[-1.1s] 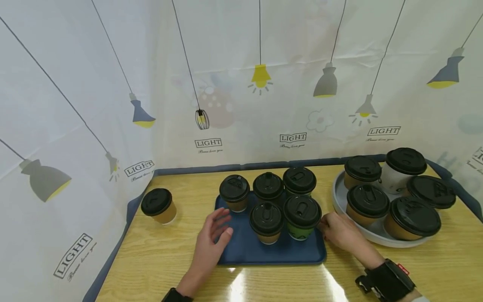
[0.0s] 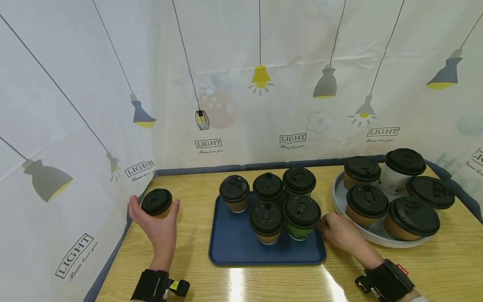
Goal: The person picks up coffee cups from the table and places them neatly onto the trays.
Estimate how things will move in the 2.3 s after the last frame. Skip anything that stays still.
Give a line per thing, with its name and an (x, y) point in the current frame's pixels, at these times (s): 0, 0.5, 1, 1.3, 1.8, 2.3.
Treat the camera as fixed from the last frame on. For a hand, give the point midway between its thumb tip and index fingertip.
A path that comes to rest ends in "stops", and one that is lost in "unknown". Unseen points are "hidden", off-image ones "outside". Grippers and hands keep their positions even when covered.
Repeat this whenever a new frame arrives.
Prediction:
brown paper cup with black lid: (159, 206) (160, 206) (160, 205) (165, 200) (186, 198) hidden
left hand: (161, 195) (158, 195) (161, 196) (166, 192) (187, 192) unknown

